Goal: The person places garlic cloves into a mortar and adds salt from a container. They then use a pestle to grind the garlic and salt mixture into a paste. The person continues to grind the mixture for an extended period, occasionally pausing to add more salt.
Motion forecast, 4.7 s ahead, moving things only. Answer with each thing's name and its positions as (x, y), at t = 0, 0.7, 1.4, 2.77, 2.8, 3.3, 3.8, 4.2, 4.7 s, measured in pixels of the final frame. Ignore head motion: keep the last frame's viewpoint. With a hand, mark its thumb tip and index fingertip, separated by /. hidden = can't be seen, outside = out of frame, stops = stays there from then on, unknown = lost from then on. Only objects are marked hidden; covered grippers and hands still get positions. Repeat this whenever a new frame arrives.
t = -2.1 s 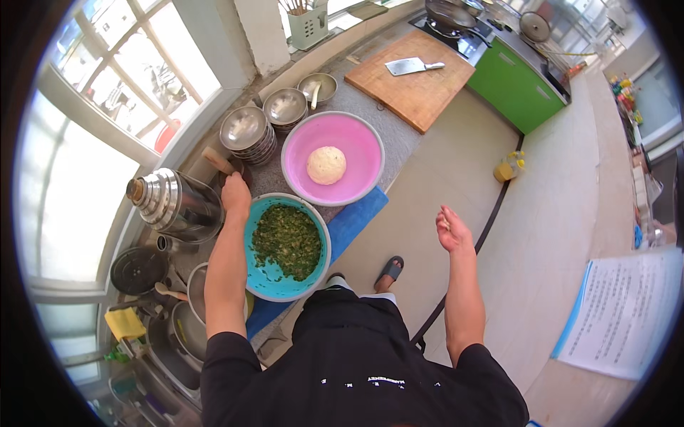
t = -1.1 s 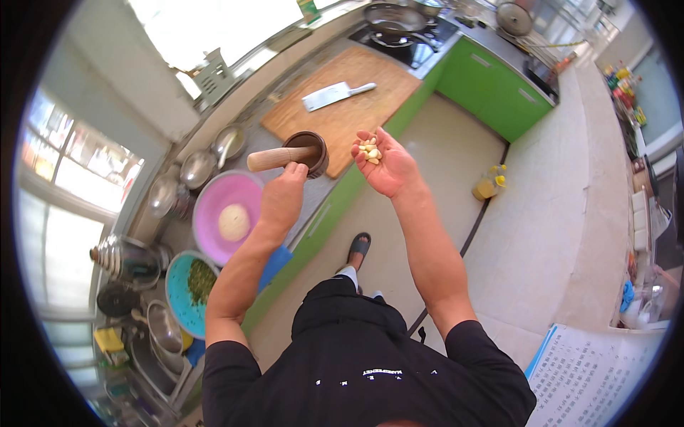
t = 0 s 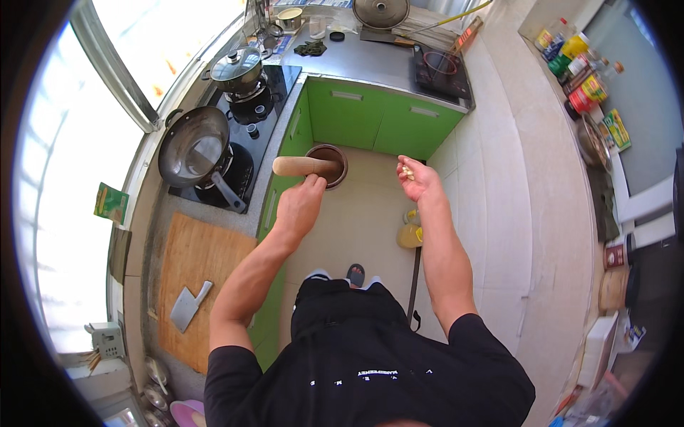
brown mortar: (325, 167) (337, 65) (339, 53) (341, 45) stops
wooden pestle: (303, 167) (325, 58) (331, 49) (320, 38) (320, 39) (320, 42) (318, 38) (321, 36) (346, 29)
peeled garlic cloves: (407, 172) (396, 79) (365, 39) (342, 41) stops
left hand: (315, 193)/(318, 190) (331, 84)/(333, 81) (337, 66)/(338, 66) (315, 43)/(309, 47) (314, 44)/(309, 47) (312, 46)/(309, 51) (309, 41)/(307, 47) (312, 38)/(311, 43) (315, 39)/(326, 53)
right hand: (404, 156)/(398, 157) (395, 77)/(391, 78) (370, 35)/(358, 40) (352, 30)/(336, 46) (352, 30)/(335, 46) (355, 25)/(340, 38) (352, 42)/(355, 43) (343, 37)/(344, 42) (357, 39)/(355, 39)

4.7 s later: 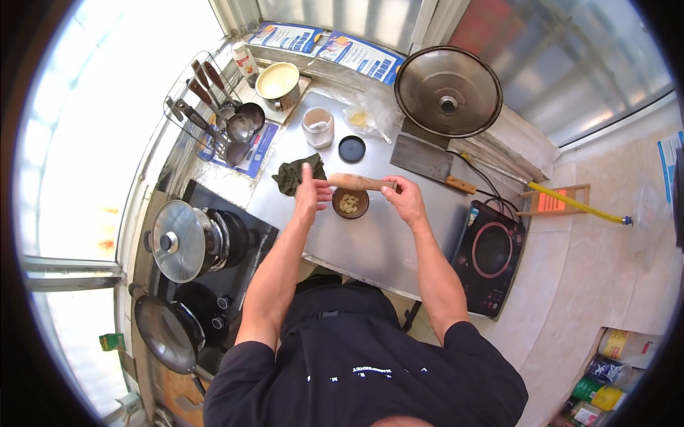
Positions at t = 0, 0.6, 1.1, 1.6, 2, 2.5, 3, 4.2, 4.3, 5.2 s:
wooden pestle: (361, 184) (363, 194) (360, 199) stops
clear salt jar: (317, 127) (317, 127) (313, 125) (321, 119) (335, 136) (342, 168) (347, 179) (315, 186) stops
small metal spoon: (317, 126) (317, 126) (313, 126) (320, 121) (335, 142) (351, 171) (350, 187) (360, 188) (360, 188) (354, 183)
left hand: (309, 163)/(328, 183) (324, 148)/(288, 128) (323, 139)/(295, 114) (327, 138)/(306, 103) (333, 153)/(318, 114) (334, 179)/(327, 142) (339, 191)/(336, 153) (317, 201)/(300, 167) stops
right hand: (381, 188)/(380, 181) (377, 187)/(378, 181) (395, 180)/(419, 170) (414, 170)/(435, 154) (345, 152)/(353, 174) (358, 168)/(362, 162) (357, 176)/(356, 168) (387, 178)/(382, 180) (384, 180)/(380, 181) (376, 193)/(375, 189)

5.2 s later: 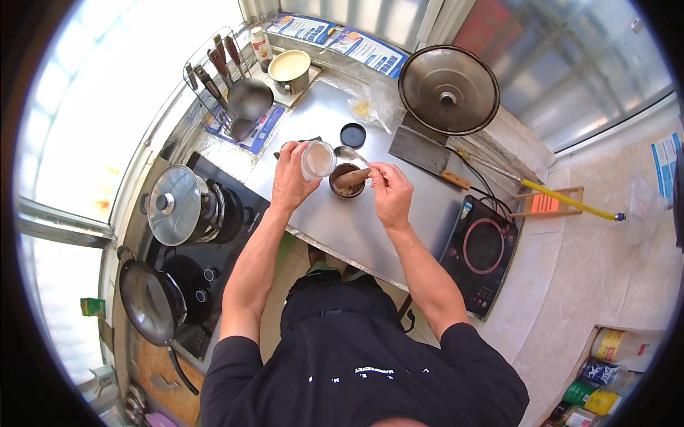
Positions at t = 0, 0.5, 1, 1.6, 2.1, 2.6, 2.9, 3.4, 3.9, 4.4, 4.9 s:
brown mortar: (346, 181) (346, 181) (346, 181) (346, 181) (346, 181) (346, 181) (346, 181) (346, 181) (352, 181) (329, 207) (218, 329)
wooden pestle: (355, 177) (355, 177) (355, 177) (355, 177) (355, 177) (355, 177) (355, 177) (357, 175) (361, 170) (338, 199) (222, 326)
peeled garlic cloves: (345, 189) (345, 189) (345, 189) (345, 189) (345, 189) (345, 189) (345, 189) (345, 189) (349, 188) (327, 214) (223, 333)
clear salt jar: (317, 160) (328, 163) (325, 164) (310, 156) (312, 152) (317, 137) (316, 121) (322, 117) stops
small metal spoon: (353, 157) (332, 164) (337, 165) (352, 161) (351, 155) (318, 141) (316, 123) (324, 117) (324, 117) hidden hidden
left hand: (316, 178)/(307, 142) (322, 182)/(321, 144) (319, 183)/(317, 146) (310, 175)/(298, 139) (315, 171)/(299, 135) (322, 154)/(305, 120) (321, 136)/(304, 109) (324, 131)/(298, 108) (356, 208)/(348, 154) (339, 225)/(317, 177) (249, 321)/(188, 308)
right hand: (372, 169)/(371, 166) (338, 171)/(338, 164) (356, 159)/(352, 161) (373, 167)/(371, 163) (364, 179)/(364, 171) (344, 158)/(355, 142) (403, 165)/(403, 163) (369, 173)/(383, 165) (358, 169)/(366, 166) (337, 199)/(342, 189) (225, 320)/(220, 311)

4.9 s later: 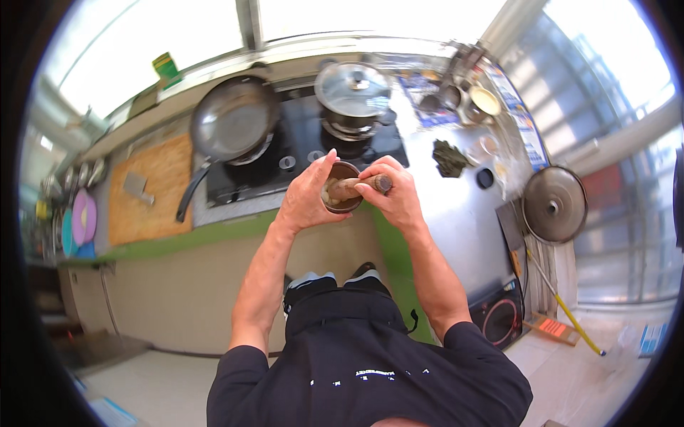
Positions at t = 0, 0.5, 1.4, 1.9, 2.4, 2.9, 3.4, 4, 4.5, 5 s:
brown mortar: (341, 187) (146, 247) (77, 278) (69, 273) (73, 265) (77, 256) (81, 247) (80, 245) (82, 240) (82, 239)
wooden pestle: (359, 187) (143, 242) (70, 272) (68, 267) (72, 261) (76, 251) (79, 245) (78, 243) (80, 237) (72, 237)
peeled garlic cloves: (332, 195) (152, 256) (83, 284) (74, 278) hidden hidden hidden hidden hidden (84, 243)
pink basin with dough ball: (83, 217) (83, 217) (83, 217) (83, 217) (83, 217) (87, 215) (101, 208) (107, 204) (106, 204) (85, 209)
left hand: (347, 213)/(335, 148) (174, 257)/(134, 221) (91, 281)/(72, 271) (82, 279)/(65, 261) (84, 273)/(70, 251) (88, 265)/(76, 244) (91, 258)/(81, 235) (90, 257)/(80, 233) (93, 252)/(83, 227) (91, 251)/(83, 227)
right hand: (358, 187)/(363, 177) (153, 236)/(155, 225) (71, 273)/(76, 263) (60, 264)/(67, 252) (89, 235)/(95, 238) (100, 222)/(106, 223) (116, 219)/(118, 223) (103, 245)/(108, 245) (99, 233)/(102, 226) (85, 241)/(83, 235)

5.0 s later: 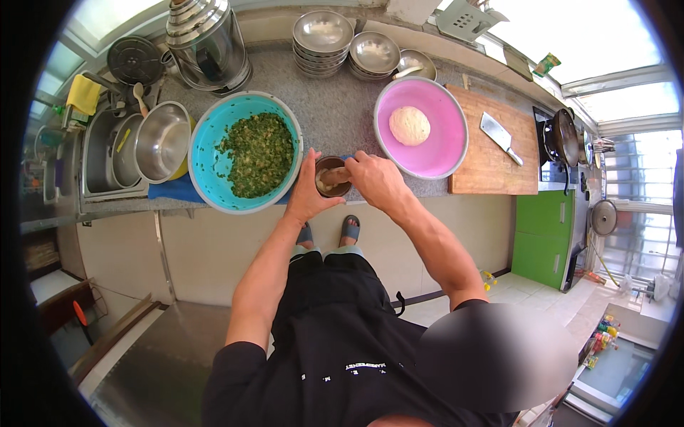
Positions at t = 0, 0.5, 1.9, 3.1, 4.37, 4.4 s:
peeled garlic cloves: (325, 184) (324, 180) (323, 178) hidden (338, 174) (338, 174)
left hand: (342, 200)/(312, 147) (342, 199)/(319, 154) (343, 195)/(318, 153) (344, 200)/(333, 158) stops
right hand: (361, 183)/(355, 170) (351, 193)/(349, 182) (342, 197)/(342, 191) (335, 195)/(339, 195) (345, 194)/(347, 190) (346, 192)/(348, 187)

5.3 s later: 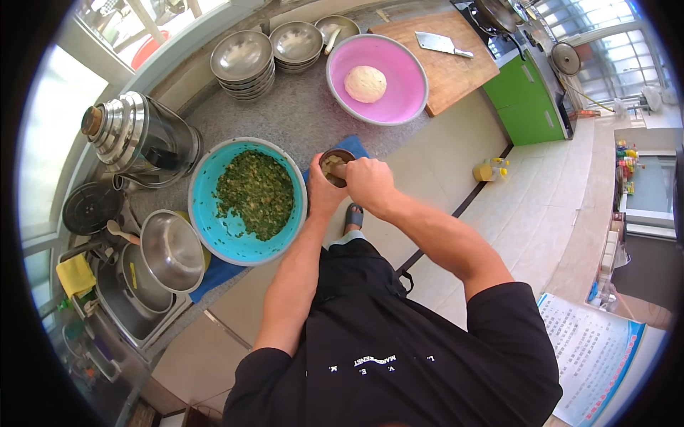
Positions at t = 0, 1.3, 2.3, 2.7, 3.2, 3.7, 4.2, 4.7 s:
right hand: (351, 180)/(354, 181) (359, 166)/(349, 158) (363, 173)/(355, 162) (351, 177)/(352, 174) (361, 181)/(354, 176) (353, 174)/(356, 169) (343, 180)/(347, 175) (359, 178)/(357, 174)

